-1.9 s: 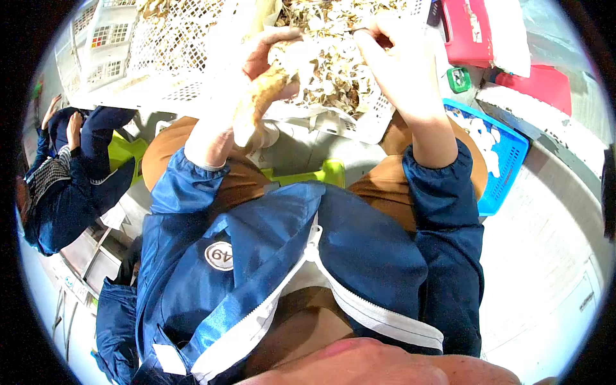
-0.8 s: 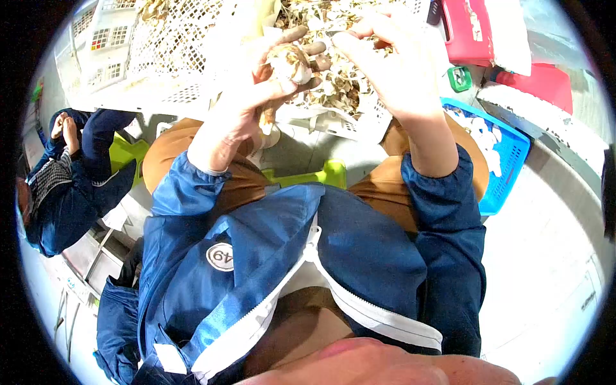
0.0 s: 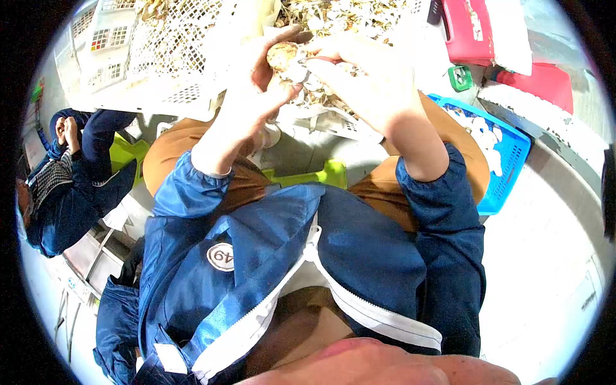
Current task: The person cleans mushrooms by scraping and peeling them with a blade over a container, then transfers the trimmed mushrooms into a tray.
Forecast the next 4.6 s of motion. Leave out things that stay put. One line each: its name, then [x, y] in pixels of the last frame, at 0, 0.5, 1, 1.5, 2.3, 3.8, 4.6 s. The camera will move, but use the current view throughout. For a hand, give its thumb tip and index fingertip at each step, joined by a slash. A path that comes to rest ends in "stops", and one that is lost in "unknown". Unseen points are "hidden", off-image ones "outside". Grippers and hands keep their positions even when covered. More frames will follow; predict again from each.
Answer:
small metal peeling blade: [304, 61] [335, 33] [304, 63] [304, 66] [315, 46] [312, 52] [310, 55]
left hand: [300, 84]/[294, 29] [291, 81]/[301, 31] [291, 84]/[299, 37] [294, 84]/[294, 32] [292, 70]/[288, 33] [290, 69]/[295, 34] [278, 63]/[280, 30]
right hand: [316, 68]/[319, 60] [338, 43]/[345, 41] [313, 73]/[315, 63] [316, 71]/[325, 67] [326, 57]/[330, 48] [322, 58]/[328, 52] [328, 65]/[337, 56]

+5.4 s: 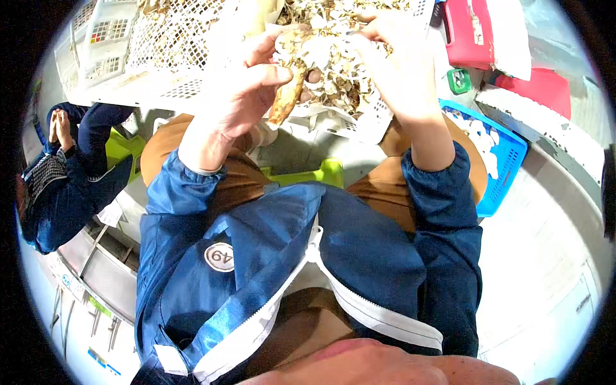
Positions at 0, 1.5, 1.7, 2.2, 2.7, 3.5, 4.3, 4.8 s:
large mushroom with a thick curved stem: [294, 71] [295, 65] [294, 66] [294, 68] [299, 70] [285, 58] [296, 44] [305, 49]
small metal peeling blade: [352, 35] [325, 51] [314, 65] [315, 58] [340, 34] [325, 49] [304, 60] [314, 54]
left hand: [289, 69]/[303, 30] [296, 74]/[303, 29] [296, 79]/[306, 39] [296, 86]/[308, 44] [296, 90]/[315, 34] [256, 34]/[281, 29] [253, 57]/[279, 31] [275, 65]/[290, 38]
right hand: [356, 37]/[362, 34] [334, 58]/[341, 47] [328, 73]/[331, 61] [329, 69]/[327, 57] [346, 48]/[351, 45] [326, 57]/[325, 58] [314, 67]/[320, 58] [319, 63]/[323, 54]

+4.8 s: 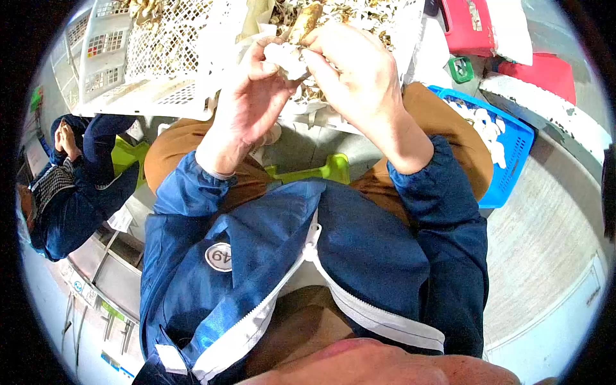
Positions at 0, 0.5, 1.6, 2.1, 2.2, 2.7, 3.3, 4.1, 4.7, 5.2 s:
large mushroom with a thick curved stem: [294, 46] [284, 57] [282, 58] [288, 58] [288, 58] [281, 58] [286, 63] [290, 59] [285, 63] [289, 58]
small metal peeling blade: [301, 50] hidden hidden [295, 63] [296, 58] [295, 57] [295, 56] [298, 64] stops
left hand: [264, 64]/[278, 37] [257, 58]/[289, 35] [265, 49]/[284, 34] [282, 47]/[291, 32] [297, 63]/[291, 36] [259, 48]/[289, 36] [269, 52]/[294, 40] [282, 46]/[294, 35] [267, 57]/[291, 45] [278, 48]/[295, 36]
right hand: [307, 59]/[311, 50] outside [387, 1]/[391, 0] [304, 69]/[308, 58] [303, 65]/[306, 57] [350, 22]/[354, 19] [303, 66]/[300, 56] [308, 71]/[315, 61] outside [306, 71]/[311, 64]

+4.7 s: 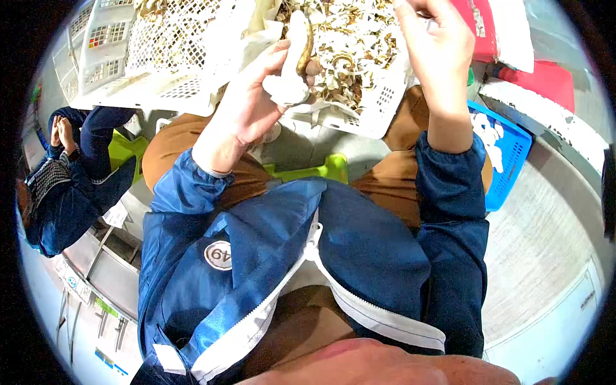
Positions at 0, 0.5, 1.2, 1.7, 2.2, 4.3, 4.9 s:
small metal peeling blade: [308, 66] [308, 67] [301, 68] [297, 69] hidden hidden [327, 23]
left hand: [275, 56]/[299, 46] [288, 48]/[303, 37] [271, 52]/[299, 51] [264, 49]/[298, 42] [271, 50]/[304, 50] [261, 112]/[268, 103] [127, 25]/[129, 22]
right hand: [401, 4]/[404, 4] [316, 74]/[320, 66] [373, 25]/[376, 25] [304, 76]/[309, 69] [381, 14]/[381, 9] [487, 194]/[489, 186] [336, 16]/[339, 16]

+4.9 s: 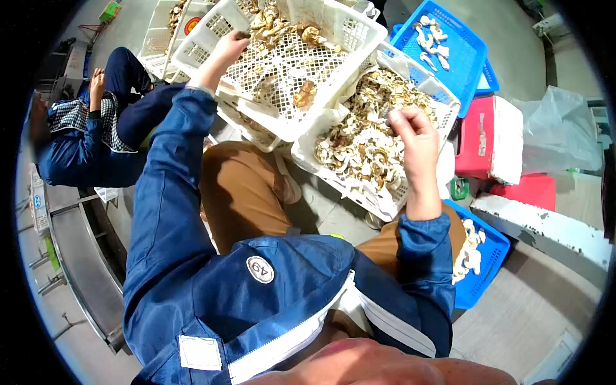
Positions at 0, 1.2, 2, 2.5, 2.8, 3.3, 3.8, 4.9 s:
small mushroom with a slender brown stem: [244, 36] [385, 134] [357, 127] [375, 123] [362, 106] [366, 117] stops
small metal peeling blade: [390, 119] [405, 126] [406, 122] [396, 128] [396, 124] [390, 124] [394, 127] [391, 130]
left hand: [248, 40]/[248, 39] [375, 133]/[380, 125] [357, 131]/[364, 122] [381, 140]/[380, 130] [374, 112]/[369, 102] [379, 127]/[376, 114] [365, 114]/[369, 113] [379, 132]/[372, 115]
right hand: [396, 117]/[397, 118] [412, 124]/[408, 124] [411, 122]/[410, 121] [401, 129]/[401, 127] [399, 128]/[399, 125] [394, 130]/[395, 123] [399, 129]/[397, 127] [396, 137]/[397, 134]

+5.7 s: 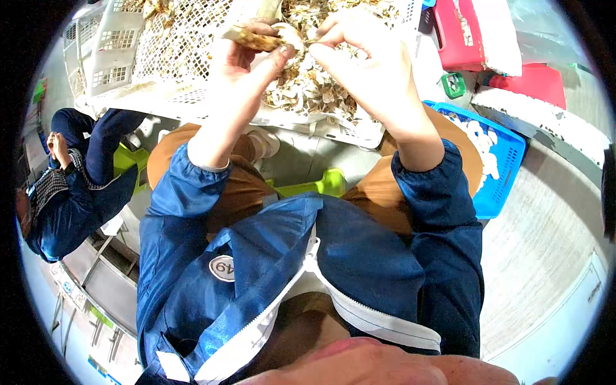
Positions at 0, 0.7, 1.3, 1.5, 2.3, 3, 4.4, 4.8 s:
small mushroom with a slender brown stem: [268, 40] [283, 50] [273, 41] [284, 49] [268, 41] [296, 62] [306, 41] [303, 41]
small metal peeling blade: [308, 44] [322, 47] [312, 44] [312, 46] [324, 42] [314, 43] [324, 33] [331, 30]
left hand: [288, 51]/[274, 30] [295, 62]/[289, 44] [285, 50]/[279, 30] [299, 63]/[292, 37] [270, 50]/[271, 31] [293, 69]/[305, 51] [306, 58]/[300, 31] [295, 54]/[298, 31]
right hand: [319, 52]/[328, 47] [330, 43]/[330, 48] [325, 48]/[335, 47] [325, 50]/[329, 45] [330, 46]/[341, 43] [325, 51]/[329, 45] [330, 39]/[337, 33] [338, 36]/[341, 33]

